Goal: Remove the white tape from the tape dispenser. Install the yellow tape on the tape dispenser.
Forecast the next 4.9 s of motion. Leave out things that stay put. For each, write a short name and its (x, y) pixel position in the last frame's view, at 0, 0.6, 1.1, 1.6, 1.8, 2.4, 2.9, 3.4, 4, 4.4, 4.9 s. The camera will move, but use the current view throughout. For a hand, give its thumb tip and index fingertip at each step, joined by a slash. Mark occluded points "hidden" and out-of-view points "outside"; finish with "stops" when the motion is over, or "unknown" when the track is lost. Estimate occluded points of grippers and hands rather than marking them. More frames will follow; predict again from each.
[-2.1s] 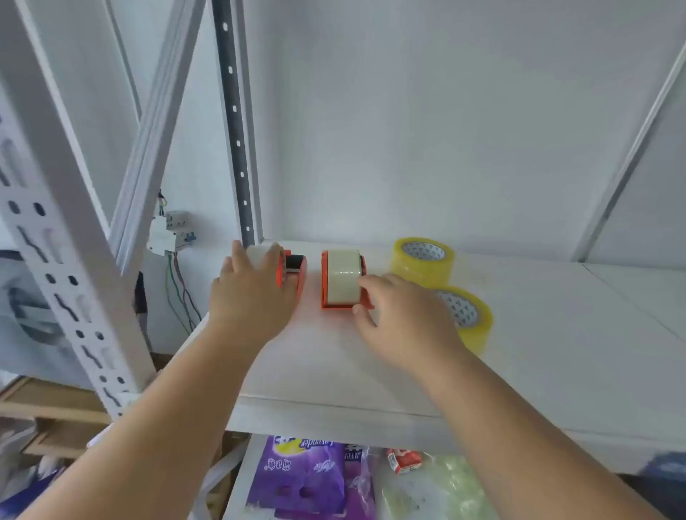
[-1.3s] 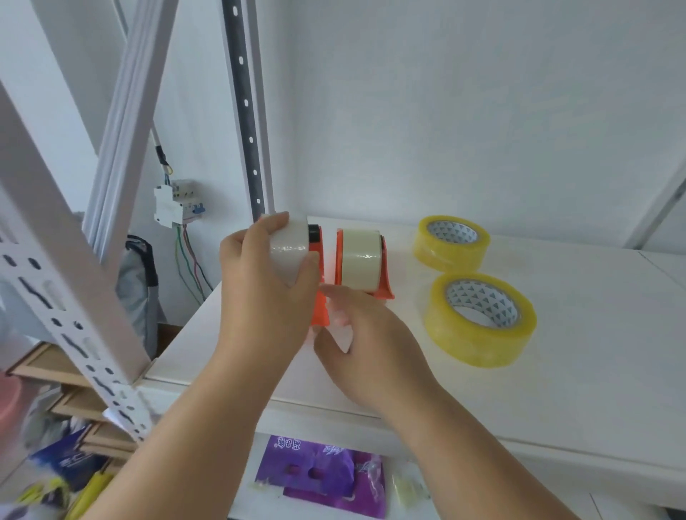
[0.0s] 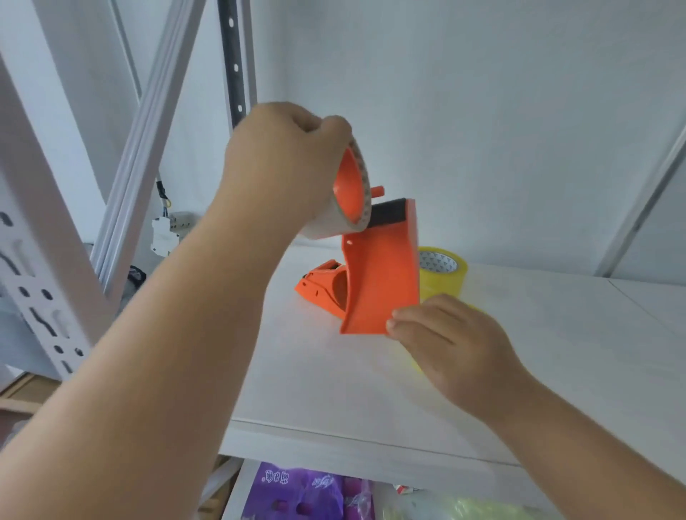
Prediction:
orange tape dispenser: (377, 257) (377, 257) (368, 318) (341, 341) (349, 358) (369, 339) (376, 344) (382, 348) (386, 346) stops
white tape roll: (334, 204) (330, 185) (340, 208) (349, 233) (360, 253) (411, 279) (476, 274) (521, 302) (532, 305) (538, 332) (551, 343)
left hand: (320, 123)/(314, 156) (322, 115)/(314, 136) (345, 132)/(355, 162) (323, 177)/(337, 164) (320, 201)/(340, 187) (335, 236)/(349, 211) (344, 264)/(359, 239) (348, 271)/(373, 255) (347, 267)/(376, 253) (344, 272)/(366, 252) (348, 277)/(371, 259)
right hand: (402, 326)/(394, 324) (412, 300)/(410, 287) (303, 268)/(347, 146) (310, 293)/(368, 178) (323, 307)/(370, 199) (380, 298)/(403, 242) (435, 298)/(494, 243) (480, 313)/(564, 263) (503, 306)/(562, 274) (498, 334)/(554, 290) (490, 329)/(494, 280)

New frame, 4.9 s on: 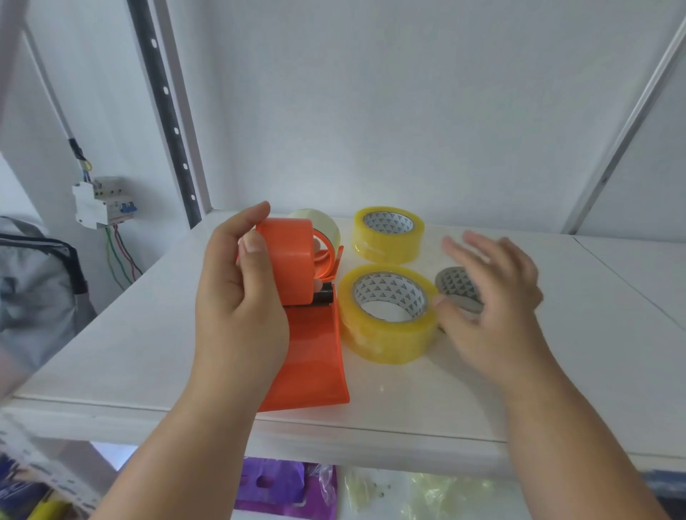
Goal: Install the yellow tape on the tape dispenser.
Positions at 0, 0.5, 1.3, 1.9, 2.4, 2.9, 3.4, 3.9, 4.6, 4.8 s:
orange tape dispenser: (303, 316) (301, 318) (327, 321) (320, 348) (330, 364) (325, 373) (324, 328) (317, 327) (324, 325) (324, 326)
yellow tape roll: (389, 312) (382, 306) (373, 259) (341, 259) (341, 266) (326, 292) (303, 296) (292, 291) (289, 283) (290, 282)
left hand: (248, 232)/(277, 209) (247, 221)/(275, 200) (286, 230)/(313, 203) (284, 216)/(315, 205) (331, 252)/(319, 200) (316, 261)/(303, 200) (287, 261)/(314, 234) (280, 226)/(292, 218) (272, 231)/(271, 224) (282, 232)/(274, 224)
right hand: (432, 290)/(439, 235) (366, 334)/(371, 320) (380, 299)/(374, 255) (349, 316)/(331, 295) (357, 284)/(359, 242) (310, 334)/(331, 212) (349, 266)/(351, 212) (348, 274)/(338, 260) (352, 307)/(348, 284) (355, 300)/(353, 286)

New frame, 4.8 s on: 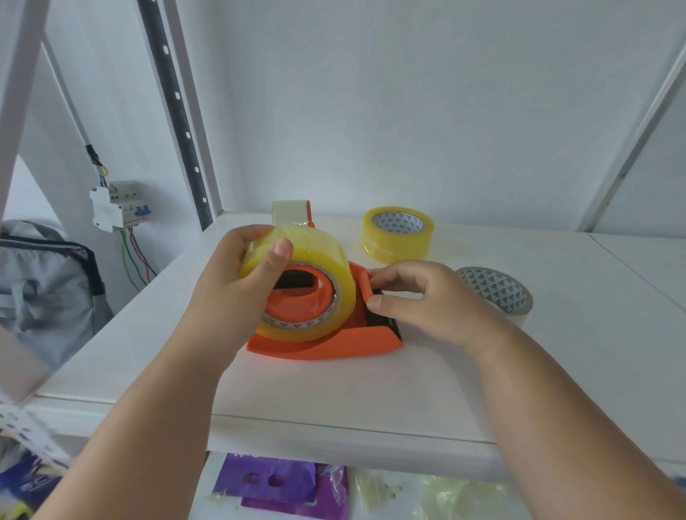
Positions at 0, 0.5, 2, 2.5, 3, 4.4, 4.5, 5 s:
yellow tape roll: (300, 284) (314, 284) (307, 288) (311, 288) (321, 287) stops
left hand: (292, 234)/(284, 226) (313, 236)/(304, 218) (298, 226)/(309, 231) (285, 223)/(302, 235) (289, 225)/(304, 237) (274, 223)/(286, 234) (273, 223)/(285, 236) (326, 203)/(318, 203)
right hand: (365, 301)/(363, 287) (368, 295)/(358, 288) (363, 306)/(365, 293) (354, 298)/(368, 308) (364, 291)/(376, 299) (367, 284)/(364, 291) (367, 283)/(363, 290) (364, 290)/(366, 293)

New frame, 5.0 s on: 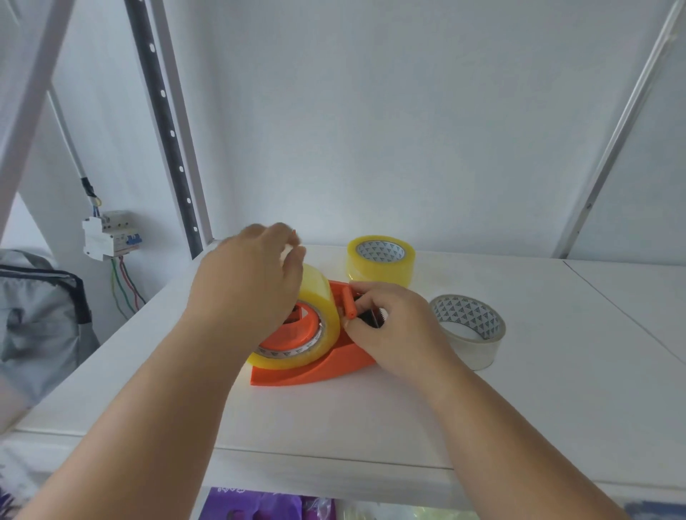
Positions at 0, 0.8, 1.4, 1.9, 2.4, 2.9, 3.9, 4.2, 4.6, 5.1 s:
orange tape dispenser: (327, 354) (335, 359) (332, 370) (338, 357) (347, 360) (347, 369) (339, 364) (338, 360) (342, 356) (343, 354)
yellow tape roll: (300, 319) (307, 332) (316, 334) (308, 326) (326, 331) (334, 334) (322, 330) (322, 327) stops
left hand: (306, 238)/(300, 238) (359, 289)/(332, 275) (377, 303)/(339, 275) (357, 274)/(327, 268) (372, 283)/(335, 268) (383, 286)/(341, 268) (363, 274)/(331, 265) (358, 272)/(326, 262) (362, 268)/(331, 265) (373, 274)/(338, 263)
right hand: (344, 319)/(345, 322) (349, 329)/(343, 318) (336, 342)/(342, 334) (355, 329)/(352, 320) (364, 314)/(368, 308) (359, 300)/(363, 315) (343, 329)/(357, 324) (355, 315)/(359, 321) (356, 315)/(360, 325) (365, 312)/(366, 330)

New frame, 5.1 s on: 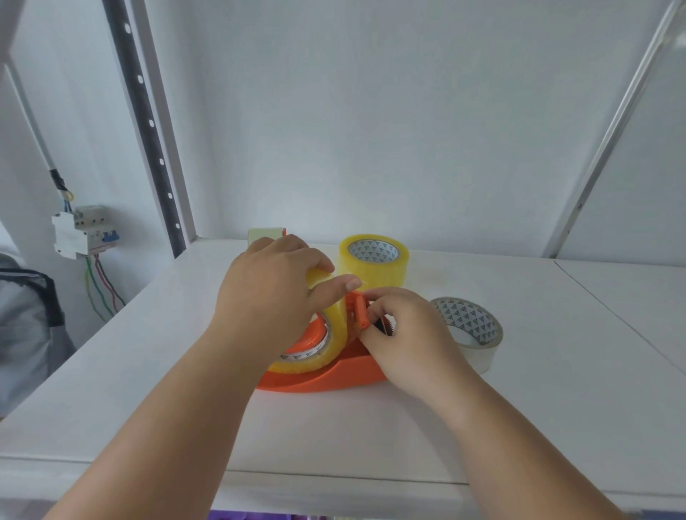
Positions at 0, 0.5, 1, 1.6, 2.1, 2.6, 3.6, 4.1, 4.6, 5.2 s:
left hand: (370, 279)/(332, 265) (359, 278)/(338, 273) (356, 272)/(339, 272) (377, 285)/(346, 273) (362, 268)/(337, 267) (359, 266)/(334, 266) (354, 265)/(329, 262) (351, 261)/(325, 262) (356, 264)/(330, 260) (339, 244)/(325, 256)
right hand: (360, 317)/(361, 336) (366, 327)/(360, 336) (352, 330)/(346, 326) (368, 322)/(369, 339) (358, 330)/(355, 321) (357, 326)/(353, 321) (350, 324)/(347, 319) (344, 325)/(344, 318) (355, 326)/(351, 314) (361, 332)/(358, 313)

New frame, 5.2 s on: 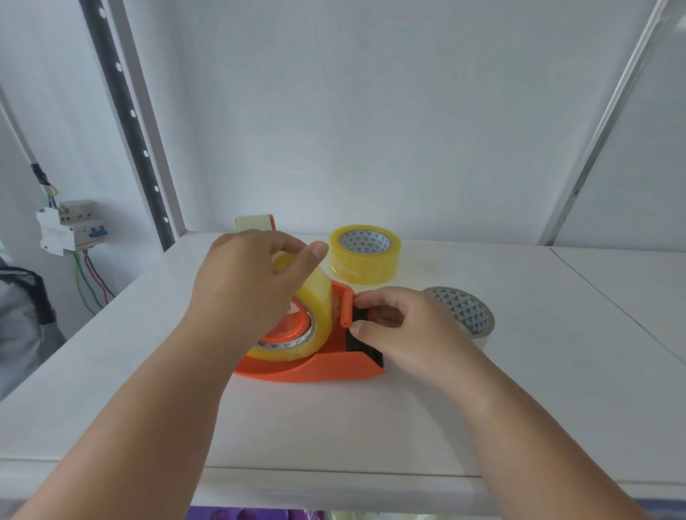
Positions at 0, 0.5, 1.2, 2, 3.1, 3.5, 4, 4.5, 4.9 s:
orange tape dispenser: (327, 352) (335, 355) (321, 364) (315, 360) (335, 351) (341, 358) (335, 352) (333, 345) (329, 344)
yellow tape roll: (294, 311) (313, 321) (298, 316) (296, 317) (304, 316) (314, 317) (296, 308) (276, 308) (272, 311)
left hand: (322, 234)/(310, 247) (348, 257)/(335, 254) (317, 257)/(321, 262) (311, 249)/(312, 254) (321, 250)/(324, 258) (338, 254)/(336, 261) (315, 241)/(318, 251) (310, 284)/(296, 258) (281, 268)/(311, 251)
right hand: (348, 324)/(346, 305) (361, 333)/(355, 306) (330, 333)/(335, 318) (349, 314)/(359, 306) (358, 314)/(359, 323) (371, 311)/(378, 332) (380, 292)/(381, 306) (402, 294)/(407, 301) (412, 277)/(388, 248)

